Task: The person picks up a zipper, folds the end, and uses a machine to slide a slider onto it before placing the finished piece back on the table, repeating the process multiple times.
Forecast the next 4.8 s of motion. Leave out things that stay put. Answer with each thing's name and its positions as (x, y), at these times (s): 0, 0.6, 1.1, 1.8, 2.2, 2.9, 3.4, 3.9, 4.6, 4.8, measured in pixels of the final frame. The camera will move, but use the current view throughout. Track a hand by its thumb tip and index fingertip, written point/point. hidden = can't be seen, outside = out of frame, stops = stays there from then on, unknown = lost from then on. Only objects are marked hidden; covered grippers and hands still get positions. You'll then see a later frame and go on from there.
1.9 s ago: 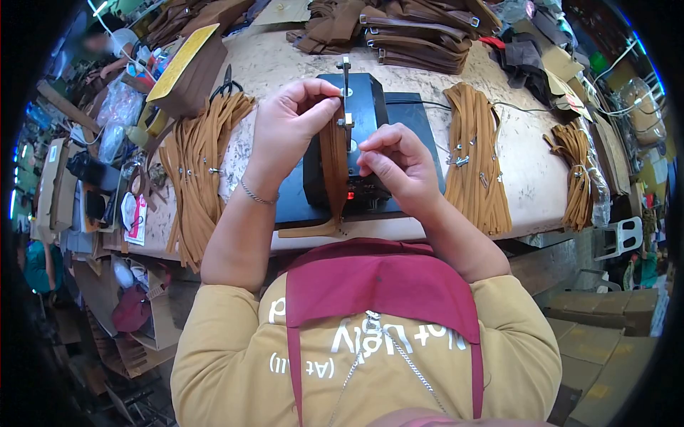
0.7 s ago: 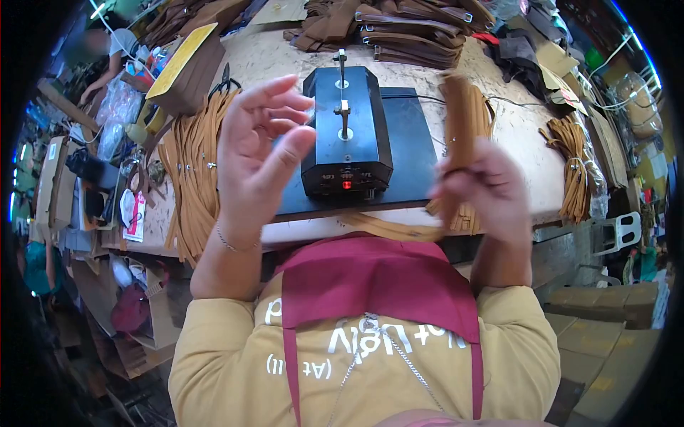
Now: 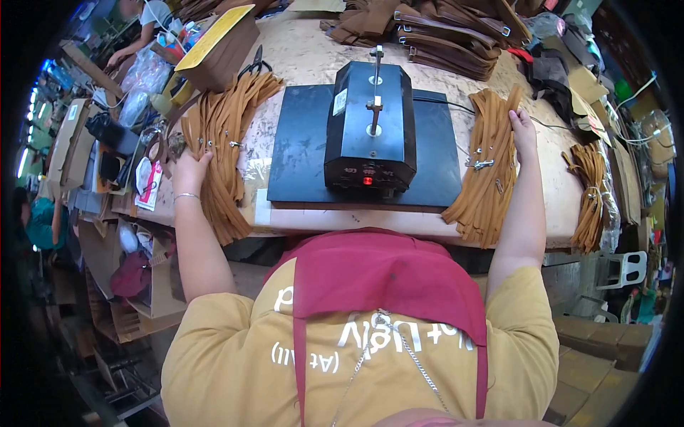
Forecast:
brown zipper: hidden hidden (368, 199) (422, 218) (413, 208) (405, 208) (387, 210) (391, 218) (366, 206) (356, 184)
left hand: (206, 151)/(192, 154) (251, 155)/(245, 151) (303, 192)/(308, 181) (387, 184)/(381, 172) (405, 176)/(409, 164) (402, 168)/(395, 159) (379, 144)/(382, 142) (383, 177)/(378, 164) (375, 149)/(383, 126) (354, 100)/(357, 86)
right hand: (509, 110)/(505, 111) (520, 93)/(505, 85) (400, 225)/(406, 219) (413, 200)/(410, 177) (426, 155)/(424, 149) (427, 152)/(425, 150) (409, 146)/(416, 135) (402, 167)/(408, 158) (398, 151)/(402, 143) (391, 154)/(392, 153)

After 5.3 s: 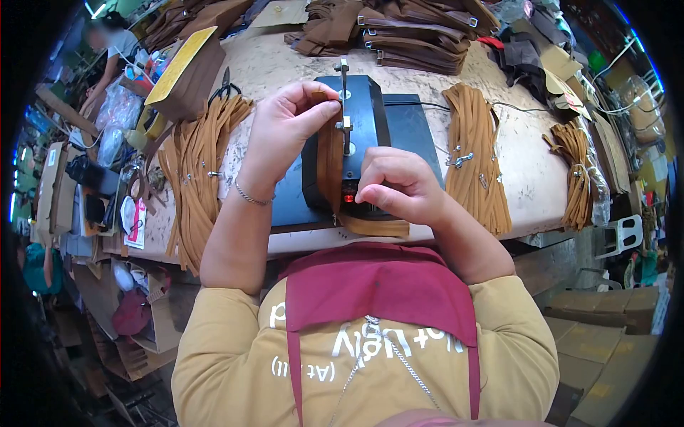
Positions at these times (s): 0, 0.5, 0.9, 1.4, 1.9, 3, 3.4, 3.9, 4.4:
left hand: (335, 106)/(336, 96) (331, 101)/(330, 91) (338, 132)/(338, 122) (331, 115)/(335, 105) (329, 103)/(330, 93) (321, 129)/(319, 112) (315, 109)/(314, 98) (334, 107)/(335, 97) (325, 120)/(326, 107)
right hand: (363, 195)/(368, 199) (366, 192)/(370, 198) (356, 131)/(357, 125) (377, 125)/(378, 138) (359, 176)/(378, 185) (352, 137)/(364, 119) (355, 158)/(365, 144) (356, 187)/(363, 183) (355, 130)/(363, 123)

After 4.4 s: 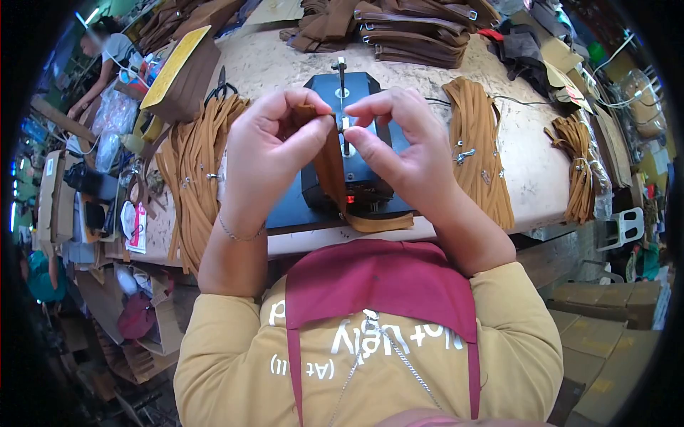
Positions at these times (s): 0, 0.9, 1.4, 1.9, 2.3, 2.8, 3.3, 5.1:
brown zipper: (336, 190) (351, 230) (363, 239) (350, 231) (343, 233) (366, 225) (363, 193) (362, 185)
left hand: (323, 123)/(324, 109) (339, 168)/(352, 152) (344, 173)/(359, 155) (350, 182)/(357, 180) (337, 173)/(343, 165) (359, 180)/(354, 172) (340, 145)/(326, 139) unknown
right hand: (355, 133)/(362, 125) (358, 171)/(356, 159) (378, 171)/(376, 175) (371, 169)/(369, 164) (357, 202)/(354, 162) (379, 185)/(376, 162) (375, 106)/(370, 98) (357, 92)/(352, 85)

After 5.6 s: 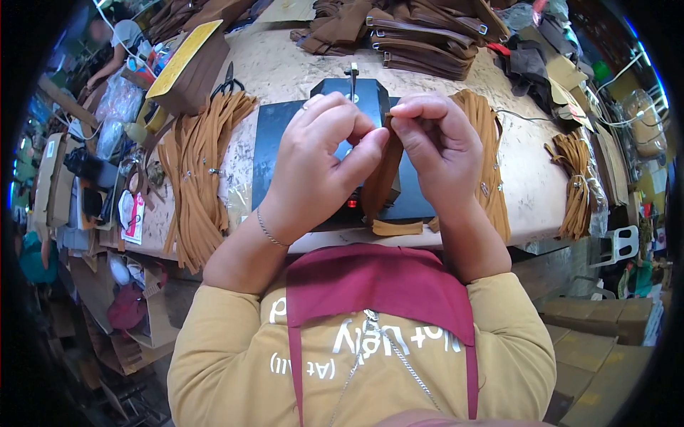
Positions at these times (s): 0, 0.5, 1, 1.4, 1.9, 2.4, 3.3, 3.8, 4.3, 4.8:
brown zipper: (375, 196) (374, 220) (496, 205) (483, 156) hidden hidden hidden hidden hidden hidden
brown zipper: hidden hidden hidden hidden (207, 203) (328, 221) (388, 243) (389, 244) (373, 245) (369, 241)
left hand: (372, 138)/(365, 134) (363, 155)/(360, 154) (251, 145)/(239, 136) (198, 186)/(182, 193) (204, 176)/(192, 181) (283, 231)/(270, 216) (379, 218)/(382, 213) (394, 218)/(391, 215) (391, 210)/(374, 208) (374, 191)/(373, 188)
right hand: (396, 123)/(397, 113) (380, 196)/(390, 130) (493, 187)/(489, 168) (477, 125)/(478, 126) (494, 118)/(483, 117) (371, 241)/(386, 242) (405, 211)/(406, 202) (412, 213)/(413, 208) (407, 197)/(405, 188) (397, 187)/(397, 182)

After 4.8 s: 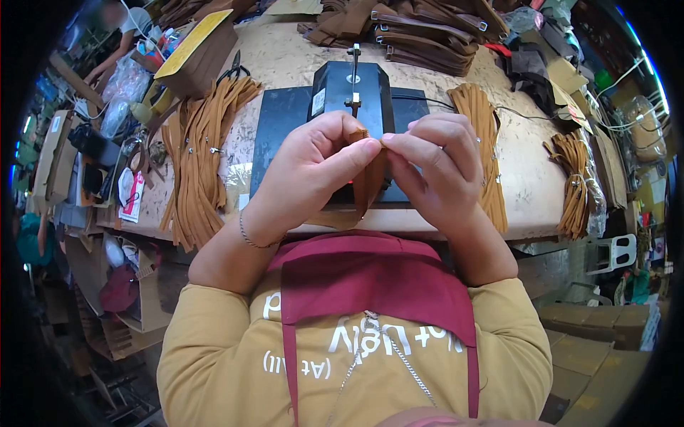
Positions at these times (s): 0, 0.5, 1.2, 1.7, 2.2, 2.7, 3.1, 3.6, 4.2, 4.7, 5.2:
brown zipper: (364, 199) (365, 195) (339, 176) (336, 166) (335, 164) (348, 162) (350, 165) (341, 164) (343, 162) (342, 173) (359, 182)
left hand: (371, 147)/(370, 146) (371, 162)/(367, 148) (336, 94)/(336, 80) (344, 86)/(346, 78) (340, 82)/(340, 73) (347, 111)/(347, 94) (345, 103)/(348, 92) (337, 82)/(340, 74) (334, 83)/(336, 75) (332, 118)/(334, 103) (347, 138)/(365, 121)
right hand: (393, 150)/(393, 137) (385, 166)/(390, 155) (369, 161)/(373, 159) (371, 168)/(379, 175) (367, 165)/(374, 165) (360, 105)/(362, 103) (363, 109)/(375, 108) (369, 143)/(372, 147) (370, 130)/(382, 125) (367, 122)/(379, 104) (364, 139)/(358, 136)

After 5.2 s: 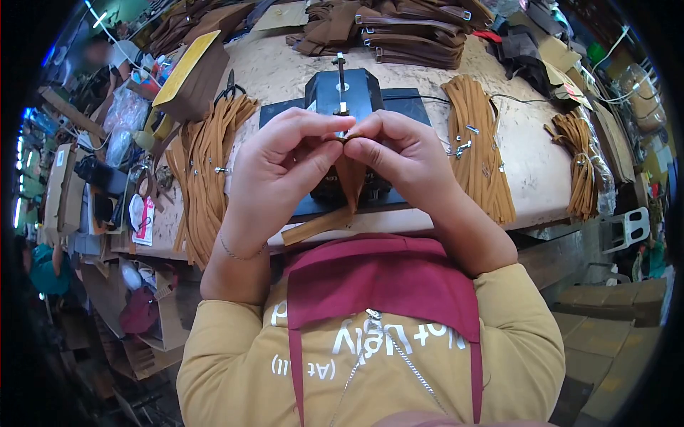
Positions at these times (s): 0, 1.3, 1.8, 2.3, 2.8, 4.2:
brown zipper: (352, 190) (345, 172) (361, 151) (359, 164) (358, 162) (356, 168)
left hand: (335, 149)/(350, 131) (348, 131)/(346, 133) (351, 128)/(346, 118) (313, 115)/(301, 116) (329, 97)/(320, 95) (312, 107)/(272, 134)
right hand: (353, 148)/(347, 145) (360, 145)/(363, 114) (370, 124)/(367, 111) (350, 88)/(348, 81) (357, 87)/(354, 79) (351, 87)/(348, 79)

